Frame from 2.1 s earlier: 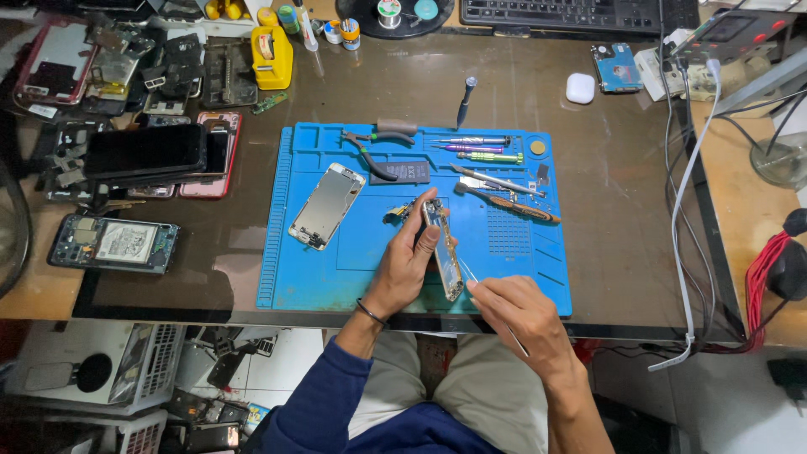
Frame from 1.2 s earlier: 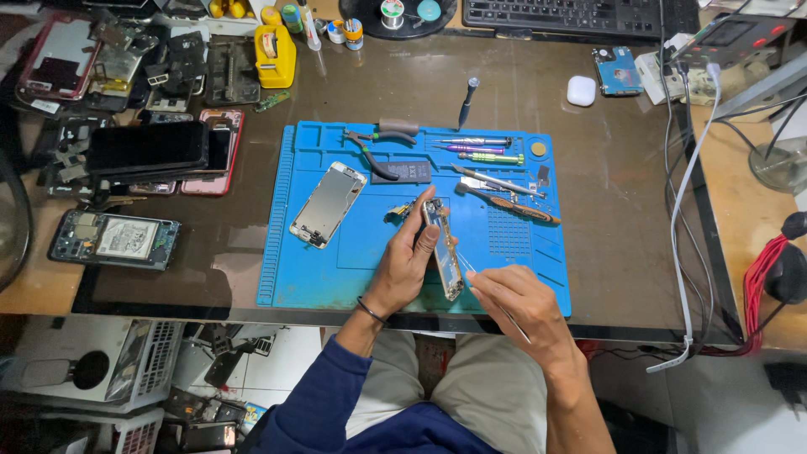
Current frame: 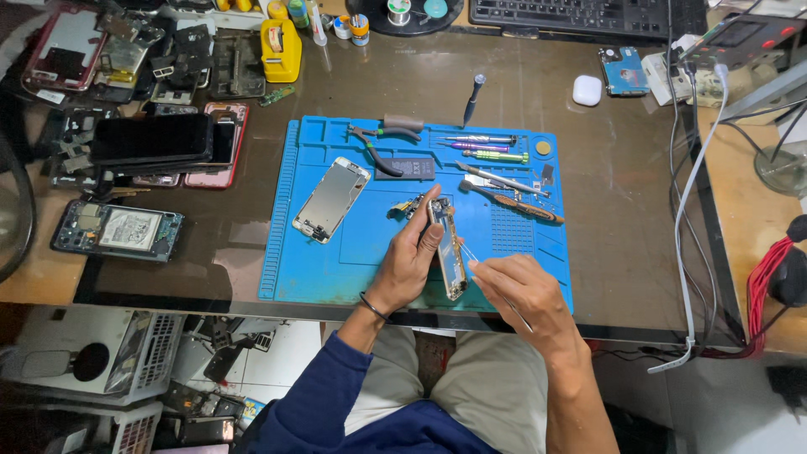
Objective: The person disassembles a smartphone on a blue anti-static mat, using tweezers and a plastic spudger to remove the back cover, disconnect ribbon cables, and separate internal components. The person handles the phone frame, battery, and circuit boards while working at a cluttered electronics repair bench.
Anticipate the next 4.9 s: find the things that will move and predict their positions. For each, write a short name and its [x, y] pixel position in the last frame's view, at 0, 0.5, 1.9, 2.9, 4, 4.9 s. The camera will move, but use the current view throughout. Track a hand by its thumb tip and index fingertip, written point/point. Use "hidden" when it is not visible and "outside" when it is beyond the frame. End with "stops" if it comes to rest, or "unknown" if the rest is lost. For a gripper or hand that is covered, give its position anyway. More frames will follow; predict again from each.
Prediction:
metal tweezers: [496, 288] [493, 274] [532, 258] [515, 238] [525, 265] [533, 269]
right hand: [478, 280]/[466, 270] [476, 262]/[460, 251] [502, 255]/[507, 233] [476, 227]/[471, 213] [488, 254]/[476, 246] [499, 264]/[490, 253]

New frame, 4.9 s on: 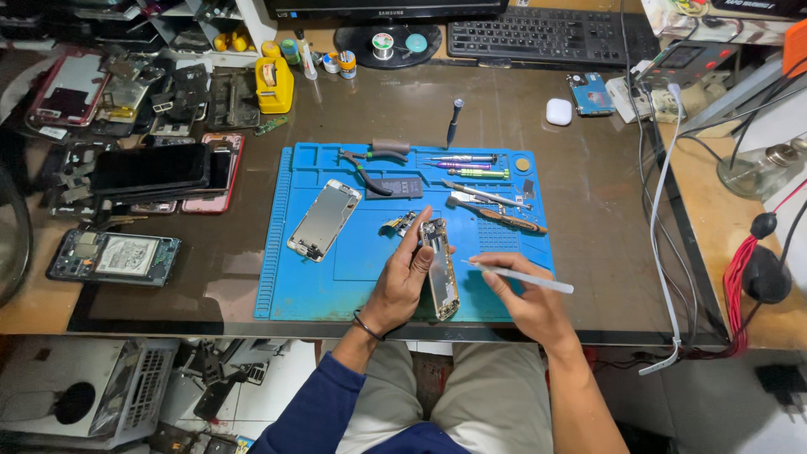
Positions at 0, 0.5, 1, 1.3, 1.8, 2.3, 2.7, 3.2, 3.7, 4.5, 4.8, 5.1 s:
metal tweezers: [518, 275] [511, 241] [503, 241] [505, 240] [503, 238] [503, 238] [504, 243] [508, 238] [501, 237] stops
right hand: [486, 272]/[476, 262] [477, 243]/[472, 238] [471, 246]/[467, 241] [472, 244]/[467, 239] [468, 243]/[465, 238] [468, 244]/[466, 239] [469, 247]/[471, 246] [474, 242]/[473, 237] [471, 241]/[469, 237] [471, 238]/[467, 236] [471, 240]/[470, 239] [472, 243]/[471, 242]

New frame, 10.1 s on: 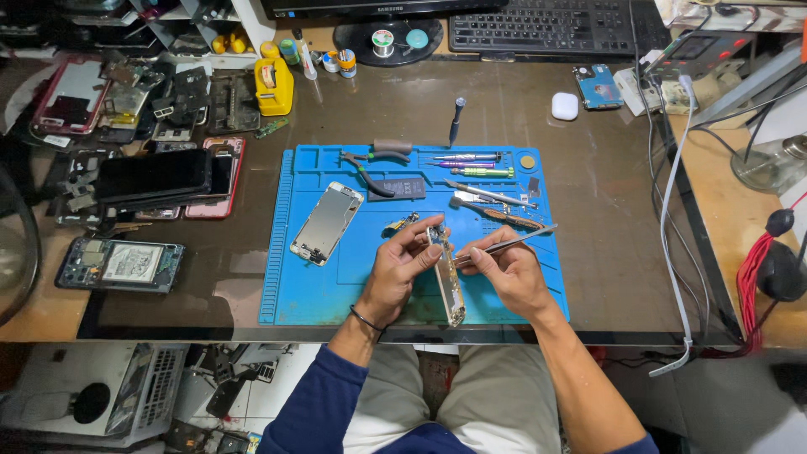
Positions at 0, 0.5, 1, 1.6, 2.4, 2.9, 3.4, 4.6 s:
opened smartphone frame: [446, 276] [446, 276] [446, 275] [445, 274] [442, 272] [445, 265] [458, 293] [441, 250]
metal tweezers: [504, 243] [504, 243] [507, 244] [507, 242] [516, 261] [518, 276] [499, 257] [464, 309]
left hand: [442, 244]/[438, 214] [443, 246]/[440, 213] [441, 246]/[439, 213] [437, 247]/[435, 216] [436, 247]/[432, 213] [438, 288]/[408, 226] [440, 277]/[445, 248] [406, 251]/[407, 220]
right hand: [475, 252]/[475, 250] [474, 249]/[474, 247] [474, 250]/[475, 248] [474, 246]/[476, 244] [478, 268]/[479, 266] [500, 256]/[490, 239] [473, 245]/[470, 230] [439, 298]/[431, 287]

